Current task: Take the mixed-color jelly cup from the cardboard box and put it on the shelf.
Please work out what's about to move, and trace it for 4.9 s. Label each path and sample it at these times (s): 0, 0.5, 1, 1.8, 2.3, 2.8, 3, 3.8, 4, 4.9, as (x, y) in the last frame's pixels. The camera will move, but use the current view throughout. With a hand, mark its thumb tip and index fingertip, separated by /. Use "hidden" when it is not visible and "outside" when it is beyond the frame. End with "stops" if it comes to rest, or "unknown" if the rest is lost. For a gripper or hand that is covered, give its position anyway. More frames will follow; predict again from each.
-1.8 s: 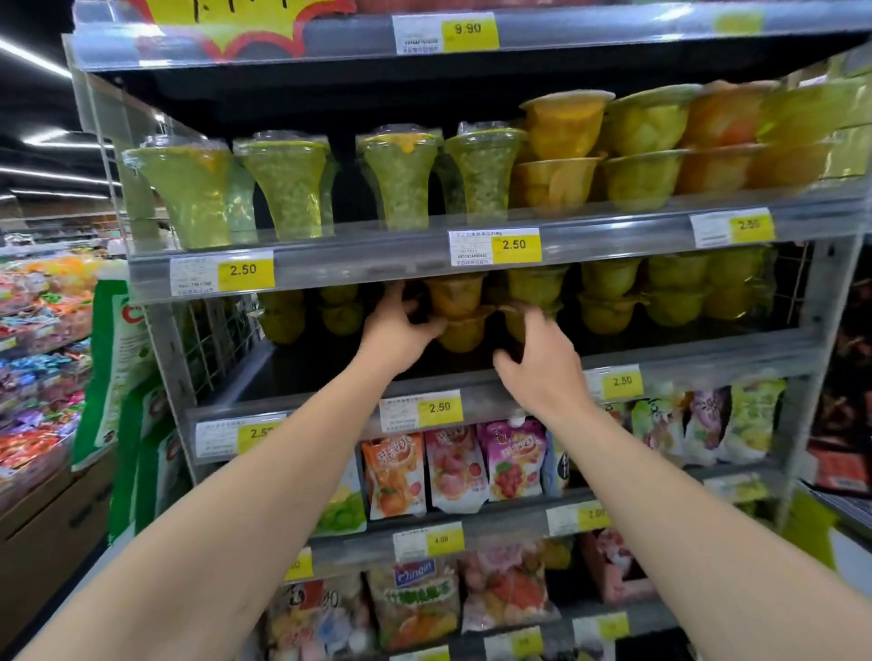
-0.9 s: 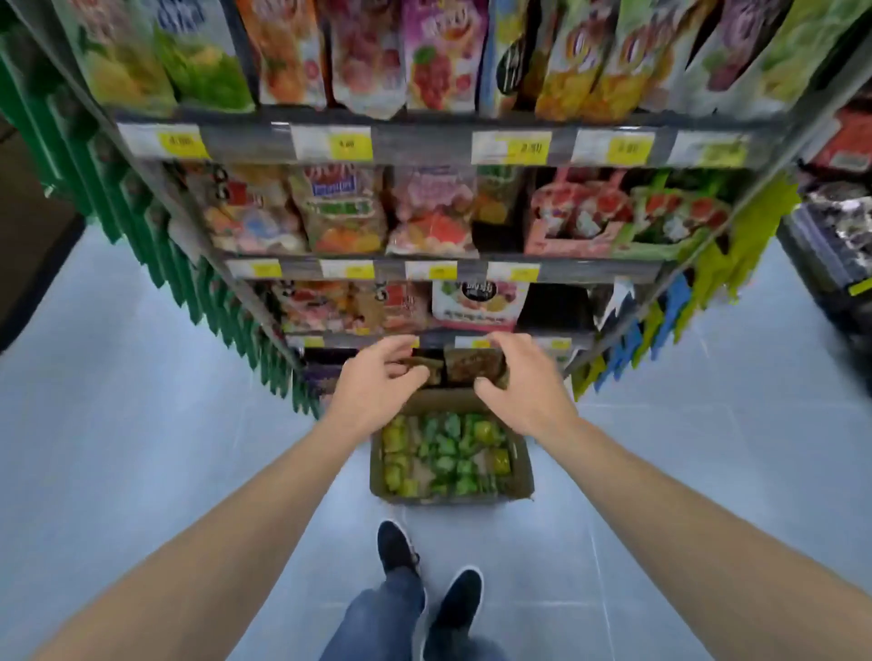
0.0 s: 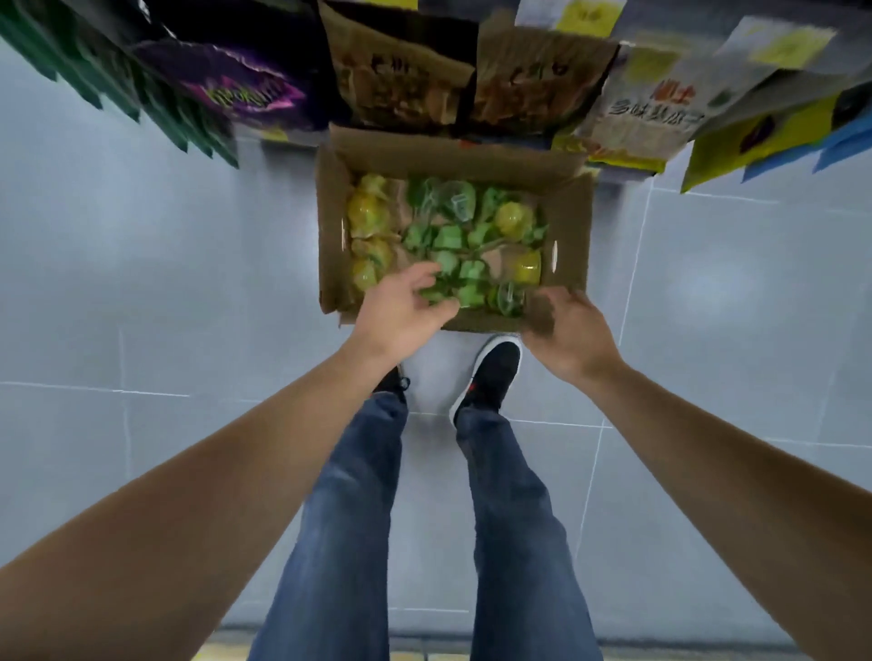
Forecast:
yellow fruit jelly cup: (526, 267) (520, 269) (515, 271) (480, 258) (438, 253) (436, 258) (436, 266) hidden hidden hidden
yellow fruit jelly cup: (514, 219) (514, 219) (514, 219) (514, 219) (510, 221) (512, 239) (521, 258) hidden hidden hidden
left hand: (457, 304)/(444, 270) (458, 269)/(452, 253) (455, 278)/(446, 257) (492, 287)/(468, 225) (452, 271)/(419, 231) (449, 280)/(412, 239) (450, 295)/(415, 241) unknown
right hand: (523, 330)/(531, 296) (523, 280)/(513, 255) (511, 286)/(513, 255) (497, 245)/(473, 252) (503, 247)/(525, 205) (505, 259)/(520, 223) (507, 284)/(528, 239) unknown

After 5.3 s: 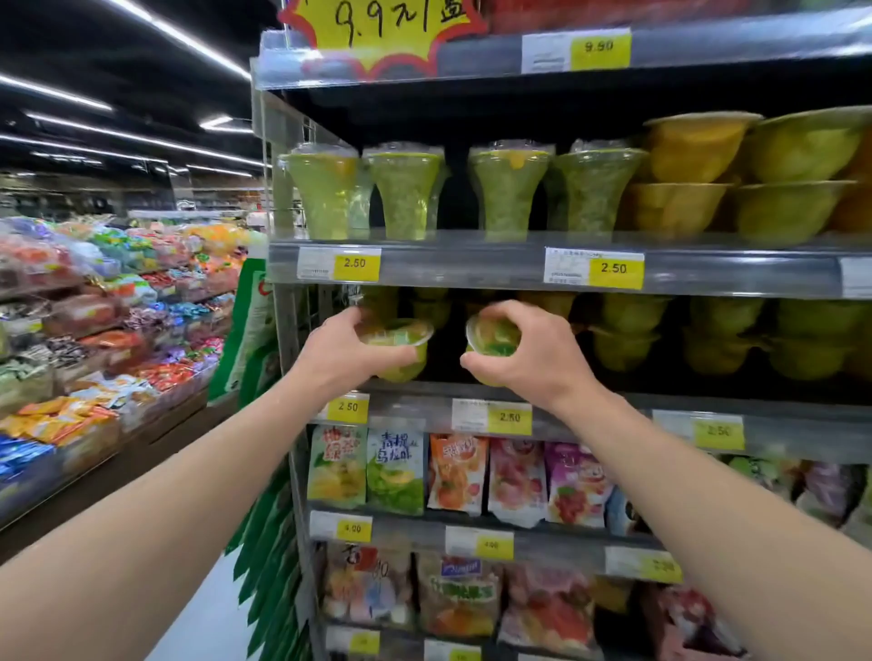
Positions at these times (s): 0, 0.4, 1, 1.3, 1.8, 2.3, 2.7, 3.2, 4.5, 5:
yellow fruit jelly cup: (399, 349) (392, 348) (442, 318) (448, 320) (452, 315) (451, 315) (454, 303) (460, 301) hidden hidden
yellow fruit jelly cup: (493, 343) (457, 353) (453, 357) (454, 355) (457, 353) (456, 354) (458, 342) (463, 338) hidden hidden
left hand: (417, 350)/(383, 316) (410, 352)/(394, 331) (451, 301)/(436, 299) (461, 305)/(449, 301) (466, 296)/(449, 292) (441, 333)/(430, 277) (446, 324)/(432, 268) (447, 318)/(441, 273) outside outside
right hand: (462, 360)/(480, 320) (424, 340)/(435, 328) (444, 348)/(475, 310) (444, 347)/(485, 300) (446, 345)/(488, 296) (464, 340)/(485, 285) (465, 327)/(485, 276) (474, 323)/(492, 273) outside outside

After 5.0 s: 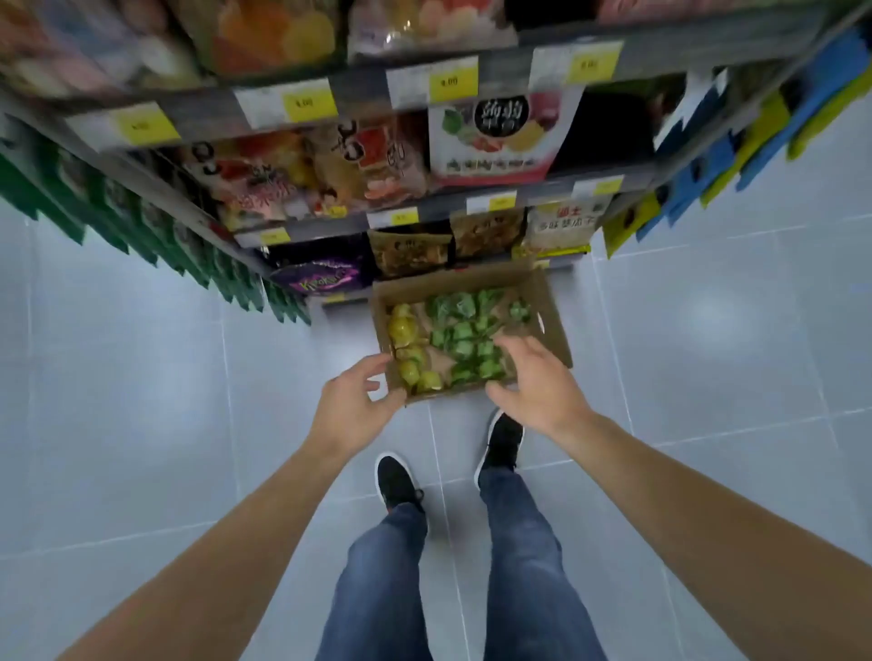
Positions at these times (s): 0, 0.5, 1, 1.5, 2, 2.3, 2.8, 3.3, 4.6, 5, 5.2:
yellow fruit jelly cup: (431, 382) (431, 382) (425, 382) (435, 377) (470, 343) (466, 345) (474, 354) (469, 356) (464, 379) hidden hidden
yellow fruit jelly cup: (414, 357) (414, 357) (414, 357) (414, 357) (414, 357) (414, 357) (414, 357) (418, 356) (357, 390) hidden hidden
left hand: (402, 392)/(392, 360) (414, 370)/(406, 354) (380, 354)/(372, 344) (385, 356)/(383, 342) (456, 348)/(457, 337) (454, 348)/(456, 345) (451, 353)/(443, 351) (415, 368)/(421, 349) (352, 393)/(336, 327) unknown
right hand: (491, 383)/(497, 337) (454, 377)/(457, 358) (418, 386)/(429, 371) (426, 376)/(434, 366) (474, 324)/(459, 336) (478, 326)/(480, 310) (471, 374)/(467, 333) (465, 373)/(465, 337) (449, 426)/(457, 319) unknown

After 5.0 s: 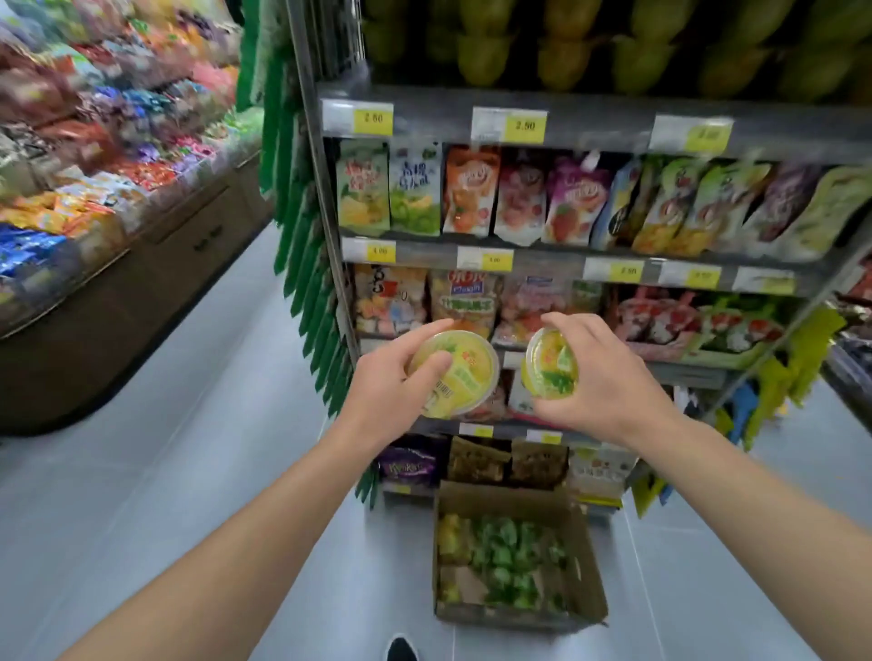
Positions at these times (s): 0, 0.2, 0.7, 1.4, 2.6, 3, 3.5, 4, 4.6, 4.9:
yellow fruit jelly cup: (550, 364) (541, 243) (466, 8) (417, 34) (411, 45) (407, 40) (396, 40) (393, 36) stops
yellow fruit jelly cup: (454, 373) (431, 255) (390, 43) (370, 43) outside outside outside outside stops
left hand: (444, 351)/(452, 318) (422, 228)/(429, 195) (380, 2)/outside (353, 15)/(354, 5) outside outside (409, 28)/outside (402, 20)/outside (385, 24)/outside (385, 12)/outside
right hand: (527, 399)/(539, 313) (517, 294)/(527, 192) (451, 64)/outside (399, 43)/(412, 20) (408, 59)/outside (418, 46)/outside (404, 37)/outside (412, 61)/outside (388, 51)/outside (403, 53)/(426, 0)

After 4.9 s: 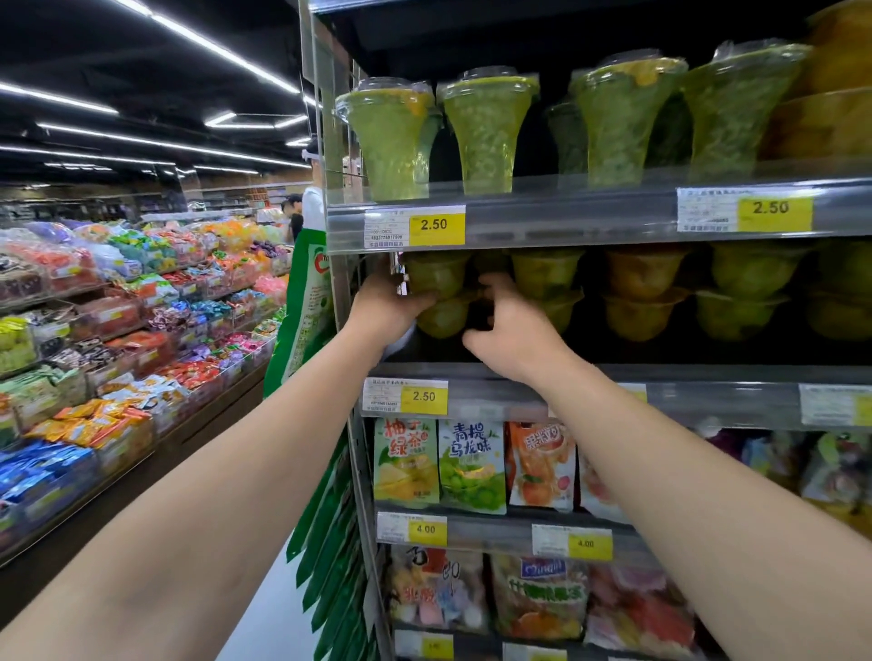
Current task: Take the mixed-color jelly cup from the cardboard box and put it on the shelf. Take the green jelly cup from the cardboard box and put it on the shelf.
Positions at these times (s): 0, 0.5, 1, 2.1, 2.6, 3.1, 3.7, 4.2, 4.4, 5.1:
left hand: (438, 294)/(412, 267) (562, 412)/(505, 367) outside outside outside outside outside outside outside outside
right hand: (460, 332)/(481, 279) (643, 456)/(629, 391) outside outside outside outside outside outside outside outside

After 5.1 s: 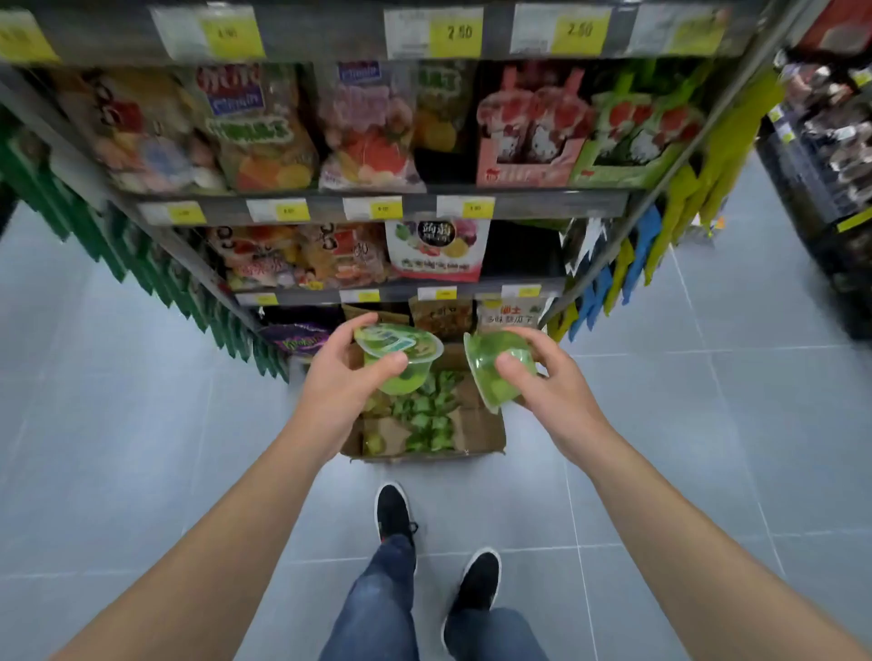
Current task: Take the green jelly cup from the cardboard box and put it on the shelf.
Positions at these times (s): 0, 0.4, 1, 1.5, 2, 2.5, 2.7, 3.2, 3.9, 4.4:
green jelly cup: (399, 357) (455, 381) (324, 37) outside outside outside outside outside outside outside
green jelly cup: (497, 367) (571, 390) (547, 28) outside outside outside outside outside outside outside
left hand: (410, 354)/(387, 316) (485, 385)/(436, 317) outside unknown
right hand: (493, 352)/(497, 324) (579, 380)/(597, 338) outside unknown

